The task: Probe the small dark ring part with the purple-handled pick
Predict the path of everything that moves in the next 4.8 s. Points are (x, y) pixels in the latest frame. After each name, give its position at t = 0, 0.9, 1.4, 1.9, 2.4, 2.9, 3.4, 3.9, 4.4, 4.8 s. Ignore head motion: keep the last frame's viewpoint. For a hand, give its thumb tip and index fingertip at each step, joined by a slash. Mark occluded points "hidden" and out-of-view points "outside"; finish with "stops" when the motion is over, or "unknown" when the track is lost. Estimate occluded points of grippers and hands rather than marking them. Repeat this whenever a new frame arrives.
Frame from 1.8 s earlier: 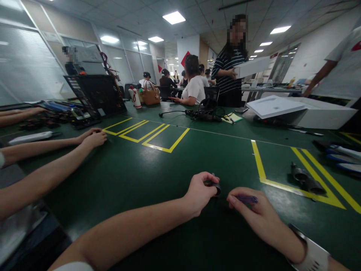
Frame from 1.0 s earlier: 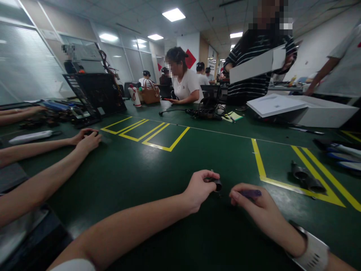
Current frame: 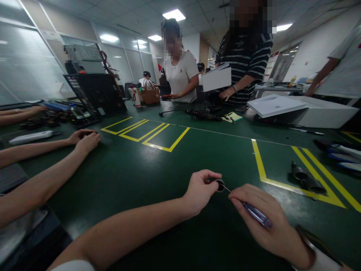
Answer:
small dark cylindrical ring part: (219, 185) (212, 171) (209, 172) (211, 181) (211, 186) stops
purple-handled pick: (252, 210) (257, 200) (254, 187) (246, 207) (249, 195) (247, 198) (249, 197) (246, 192) (246, 194) (246, 198)
left hand: (220, 185)/(223, 177) (214, 178)/(214, 164) (221, 180)/(213, 170) (222, 188)/(214, 185) (222, 192)/(216, 189) (220, 190)/(216, 188) (221, 190)/(216, 188) (222, 190)/(216, 189) (221, 190)/(216, 189) (219, 189)/(215, 188)
right hand: (236, 204)/(226, 200) (239, 194)/(232, 193) (247, 180)/(239, 183) (232, 199)/(226, 200) (235, 191)/(231, 197) (234, 196)/(230, 202) (235, 193)/(231, 197) (238, 189)/(234, 193) (237, 189)/(234, 193) (233, 193)/(230, 199)

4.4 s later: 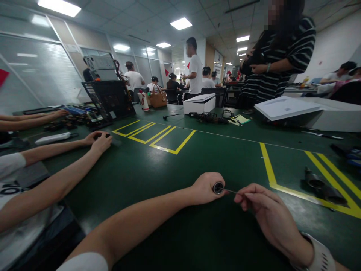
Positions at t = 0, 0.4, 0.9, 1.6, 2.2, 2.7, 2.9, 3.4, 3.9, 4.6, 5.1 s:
right hand: (244, 193)/(241, 197) (240, 197)/(236, 203) (242, 192)/(240, 195) (242, 193)/(240, 196) (239, 195)/(236, 201) (242, 192)/(239, 195) (240, 195)/(235, 197) (241, 192)/(239, 195) (241, 193)/(236, 195) (241, 192)/(237, 194) (240, 195)/(238, 197)

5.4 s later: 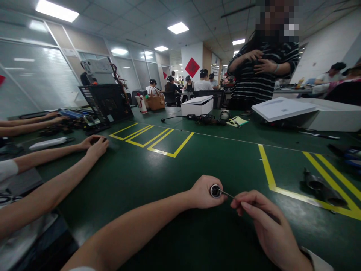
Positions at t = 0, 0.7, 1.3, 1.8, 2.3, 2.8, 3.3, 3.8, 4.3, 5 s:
purple-handled pick: (254, 209) (255, 207) (256, 210) (257, 209) (258, 210) (259, 209) (255, 204) (254, 205) (248, 203) (247, 200)
right hand: (241, 201)/(236, 204) (241, 200)/(237, 204) (240, 203)/(236, 211) (243, 202)/(239, 207) (241, 202)/(239, 212) (243, 203)/(240, 210) (242, 200)/(240, 206) (240, 201)/(237, 207) (239, 199)/(235, 200) (240, 196)/(236, 198)

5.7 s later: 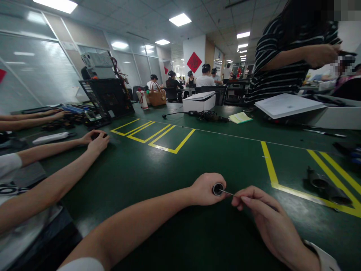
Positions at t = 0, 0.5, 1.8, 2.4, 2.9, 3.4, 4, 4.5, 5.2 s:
small dark cylindrical ring part: (217, 189) (217, 186) (239, 207) (259, 217) (222, 190) (225, 198) (228, 208) (240, 210) (247, 226)
purple-handled pick: (254, 202) (252, 197) (273, 179) (320, 206) outside (327, 249) outside outside outside
left hand: (229, 197)/(223, 193) (231, 196)/(222, 190) outside/(266, 255) outside/(275, 264) (261, 239)/(249, 226) (238, 219)/(239, 215) (234, 212)/(238, 207) (239, 219)/(242, 196) (246, 233)/(253, 213)
right hand: (241, 196)/(238, 201) (245, 192)/(242, 195) (271, 166)/(263, 163) (291, 195)/(292, 192) (346, 225)/(333, 232) (301, 236)/(302, 257) (292, 262)/outside (322, 265)/(302, 265) outside/(267, 270)

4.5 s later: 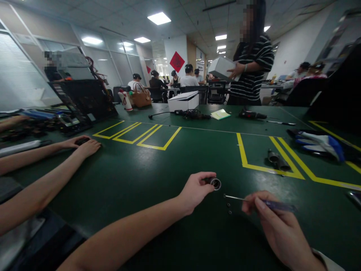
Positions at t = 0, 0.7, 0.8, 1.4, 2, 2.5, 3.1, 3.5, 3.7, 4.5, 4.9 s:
small dark cylindrical ring part: (215, 184) (220, 193) (220, 193) (218, 192) (218, 194) (218, 194) (215, 190) (218, 190) (219, 189) (217, 193) (218, 193)
purple-handled pick: (269, 205) (250, 227) (249, 228) (252, 233) (253, 235) (253, 236) (266, 206) (262, 206) (262, 207) (253, 231) (252, 229)
left hand: (214, 189)/(217, 174) (219, 198)/(223, 183) (219, 198)/(223, 184) (218, 197)/(223, 184) (218, 196)/(224, 185) (218, 196)/(224, 185) (215, 192)/(220, 182) (218, 195)/(221, 180) (219, 193)/(222, 178) (221, 196)/(222, 185) (220, 195)/(222, 185)
right hand: (256, 199)/(248, 204) (238, 228)/(228, 213) (237, 229)/(227, 214) (236, 230)/(226, 214) (238, 230)/(229, 214) (238, 230)/(228, 217) (252, 200)/(250, 218) (247, 200)/(248, 220) (246, 201)/(246, 219) (239, 224)/(230, 214) (238, 223)/(228, 213)

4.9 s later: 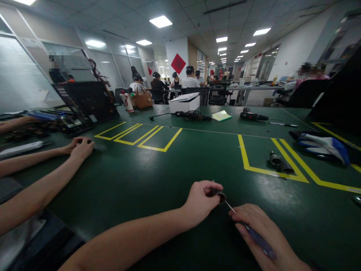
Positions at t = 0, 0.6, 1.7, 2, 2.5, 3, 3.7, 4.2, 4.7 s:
small dark cylindrical ring part: (219, 196) (220, 194) (219, 193) (218, 192) (218, 196) (219, 197) (212, 190) (217, 188) (219, 189)
purple-handled pick: (255, 236) (257, 228) (259, 211) (256, 232) (253, 244) (251, 246) (268, 202) (265, 207) (272, 204)
left hand: (222, 199)/(224, 188) (221, 199)/(225, 185) (219, 198)/(222, 183) (221, 197)/(221, 183) (221, 196)/(222, 187) (222, 197)/(223, 188) (215, 192)/(218, 181) (219, 195)/(221, 178) (221, 196)/(221, 182)
right hand: (240, 229)/(230, 219) (241, 224)/(233, 214) (244, 203)/(234, 204) (240, 226)/(232, 216) (239, 235)/(228, 222) (237, 237)/(224, 223) (254, 197)/(251, 212) (247, 199)/(248, 217) (260, 197)/(255, 207)

